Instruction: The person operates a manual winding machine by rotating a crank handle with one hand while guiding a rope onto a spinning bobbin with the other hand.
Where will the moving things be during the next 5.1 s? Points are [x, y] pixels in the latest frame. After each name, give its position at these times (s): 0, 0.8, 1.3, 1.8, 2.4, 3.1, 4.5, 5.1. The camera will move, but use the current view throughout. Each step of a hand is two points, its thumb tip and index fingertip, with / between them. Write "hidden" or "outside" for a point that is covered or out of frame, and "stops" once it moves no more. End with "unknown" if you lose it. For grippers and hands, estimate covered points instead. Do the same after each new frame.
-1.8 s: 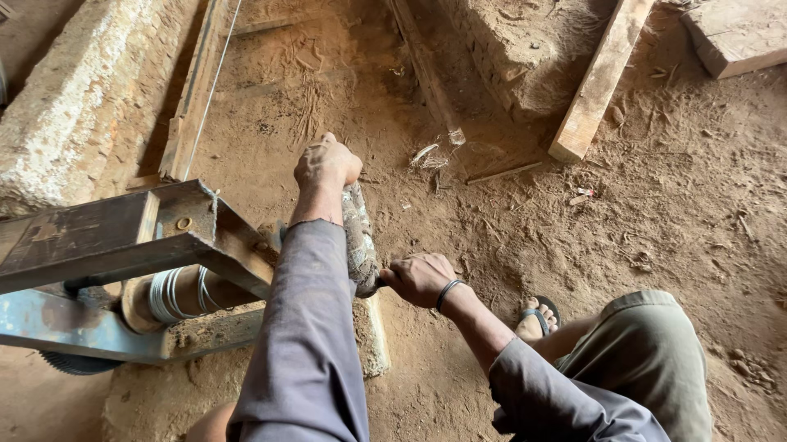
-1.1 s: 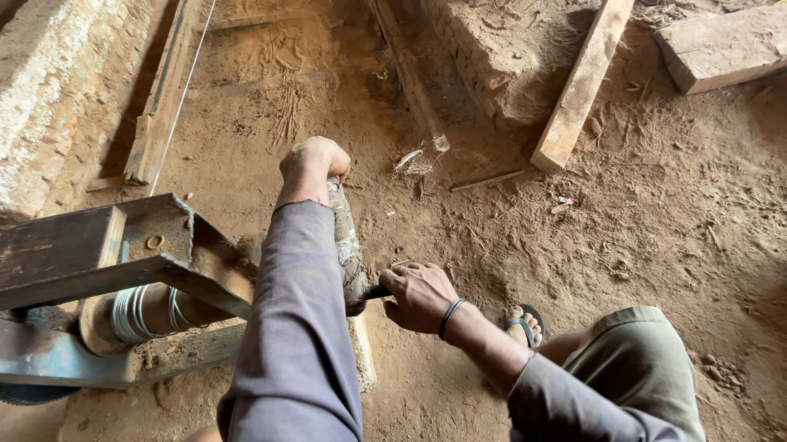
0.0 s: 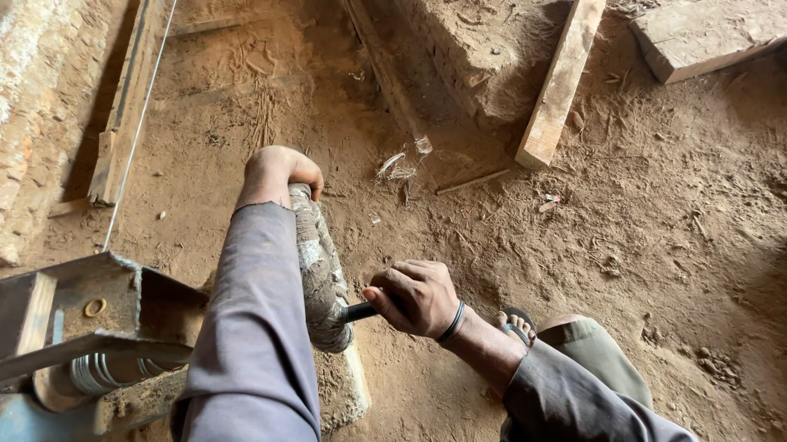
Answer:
cloth-wrapped crank wheel with black handle: [316, 266] [312, 262] [309, 263] [315, 262] [319, 262] [310, 261] [314, 241] [323, 245]
right hand: [367, 292]/[371, 288] [361, 278]/[367, 279] [357, 265]/[362, 267] [360, 241]/[364, 245] [362, 198]/[367, 207] [347, 169]/[363, 183] [326, 136]/[352, 149] [338, 132]/[360, 142]

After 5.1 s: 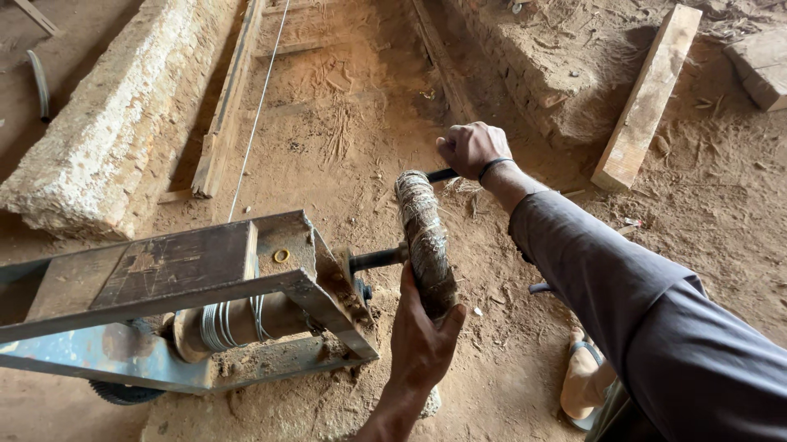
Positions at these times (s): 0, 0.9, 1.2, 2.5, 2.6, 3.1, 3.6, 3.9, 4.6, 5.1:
cloth-wrapped crank wheel with black handle: [425, 243] [425, 240] [425, 239] [426, 261] [425, 262] [411, 262] [412, 261] [414, 267] [410, 251] [412, 248]
left hand: [466, 300]/[407, 261] [474, 292]/[428, 246] [470, 280]/[432, 234] [429, 224]/[410, 170] [427, 220]/[408, 167] [409, 203]/[398, 167] [412, 201]/[399, 180] [412, 222]/[396, 179] [431, 246]/[394, 209] [437, 248]/[398, 217]
right hand: [441, 142]/[460, 153] [442, 148]/[456, 157] [443, 155]/[456, 165] [425, 201]/[437, 217] [426, 202]/[436, 218] [425, 227]/[442, 246] [422, 253]/[441, 263] [422, 259]/[439, 264] [429, 265]/[450, 282] [433, 270]/[454, 288]

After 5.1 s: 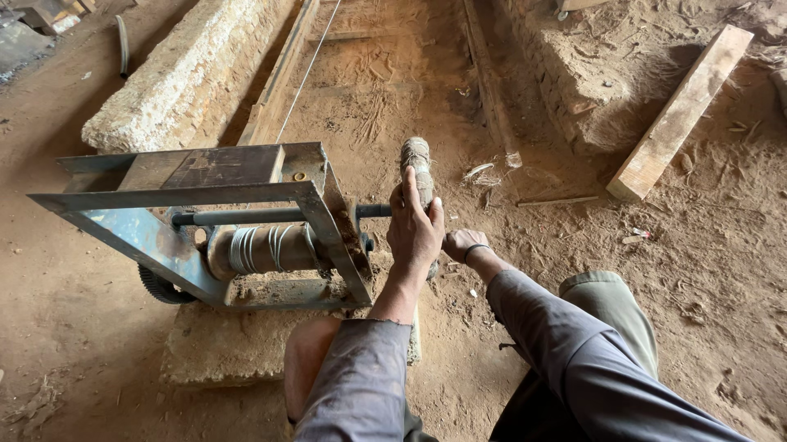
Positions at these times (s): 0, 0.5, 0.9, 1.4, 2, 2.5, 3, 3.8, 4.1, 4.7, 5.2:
cloth-wrapped crank wheel with black handle: [419, 206] [418, 207] [414, 207] [415, 210] [420, 216] [423, 221] [424, 223] [425, 222] [429, 219] stops
left hand: [436, 198]/[405, 165] [437, 198]/[405, 167] [436, 204]/[402, 167] [427, 201]/[402, 156] [424, 184]/[403, 140] [418, 172]/[404, 141] [422, 170]/[407, 152] [426, 167]/[413, 163] [431, 165]/[420, 163] [433, 167]/[423, 174] [430, 169]/[421, 174]
right hand: [440, 236]/[456, 255] [440, 239]/[455, 258] [439, 241]/[453, 261] [438, 246]/[452, 265] [439, 255]/[452, 273] [435, 279]/[446, 275] [454, 300]/[446, 273] [466, 290]/[472, 275] [471, 271]/[480, 270] [526, 219]/[495, 231] [536, 209]/[506, 222]

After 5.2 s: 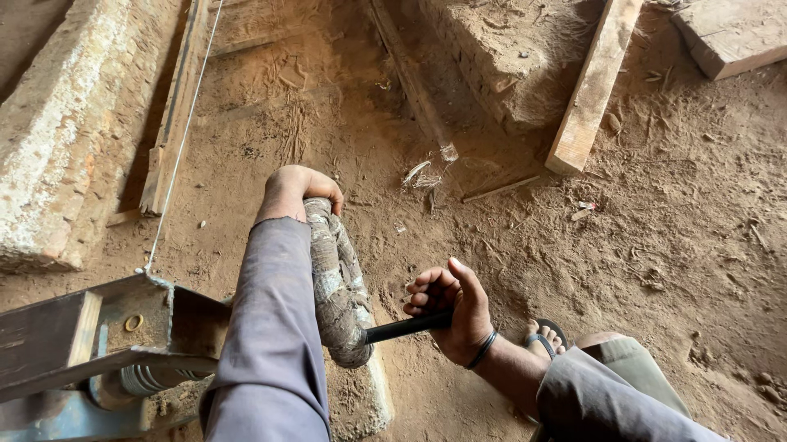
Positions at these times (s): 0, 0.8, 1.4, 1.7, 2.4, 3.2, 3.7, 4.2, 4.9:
cloth-wrapped crank wheel with black handle: [337, 280] [329, 288] [333, 280] [330, 278] [327, 273] [334, 283] [326, 287] [324, 286] [323, 267]
left hand: [338, 214]/[329, 221] [274, 292]/[281, 280] [338, 347]/[342, 336] [339, 338]/[361, 318] [329, 305]/[355, 309] [321, 289]/[352, 303] [318, 274]/[343, 287] [316, 267]/[344, 289] [346, 291]/[322, 271]
right hand: [455, 258]/[425, 280] [445, 244]/[413, 269] [457, 234]/[427, 259] [456, 230]/[426, 253] [529, 223]/[523, 226] [509, 297]/[515, 302] [482, 238]/[481, 233] [332, 228]/[358, 232] [327, 192]/[367, 204]

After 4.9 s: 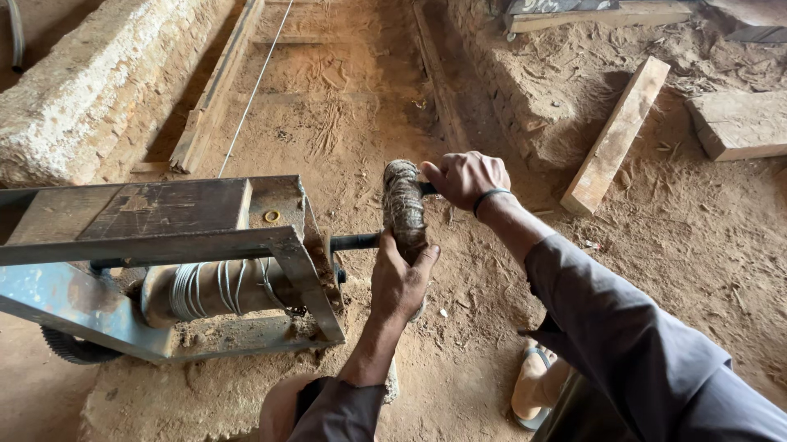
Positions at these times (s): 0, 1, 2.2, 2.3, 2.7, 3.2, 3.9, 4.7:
cloth-wrapped crank wheel with black handle: [406, 227] [414, 235] [414, 229] [413, 228] [407, 230] [407, 246] [405, 250] [395, 246]
left hand: [432, 247]/[405, 230] [447, 288]/[405, 249] [459, 262]/[423, 217] [457, 259]/[427, 212] [447, 235]/[422, 187] [428, 217]/[409, 164] [414, 205]/[395, 155] [407, 193]/[393, 163]
right hand: [425, 162]/[449, 183] [421, 155]/[445, 174] [417, 166]/[443, 185] [416, 170]/[442, 188] [416, 176]/[437, 190] [414, 192]/[437, 211] [415, 218]/[420, 221] [412, 230]/[417, 231]

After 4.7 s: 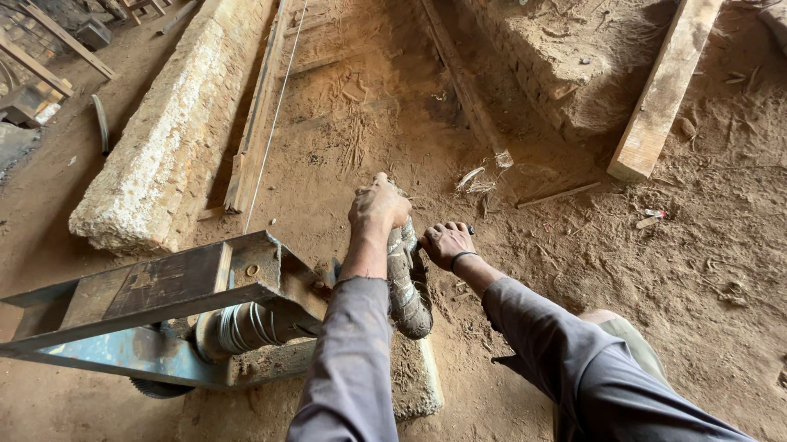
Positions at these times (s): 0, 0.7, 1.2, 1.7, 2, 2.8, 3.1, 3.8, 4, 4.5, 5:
cloth-wrapped crank wheel with black handle: [401, 260] [405, 262] [402, 261] [396, 246] [410, 242] [416, 238] [407, 244] [404, 256] [405, 257] [417, 264] [417, 267]
left hand: [392, 211]/[378, 182] [399, 207]/[389, 198] [397, 199]/[386, 196] [449, 236]/[458, 230] outside outside [453, 238]/[418, 212] [406, 238]/[379, 191] [403, 232]/[380, 182] [400, 213]/[385, 187] [405, 206]/[393, 203]
right hand: [421, 239]/[429, 238] [423, 250]/[434, 249] [422, 255]/[434, 258] [427, 265]/[437, 273] [436, 279]/[444, 283] [453, 290]/[465, 297] [441, 290]/[457, 304] [444, 322]/[456, 311] [454, 339]/[459, 312] [457, 333]/[460, 312] [458, 315]/[457, 305]

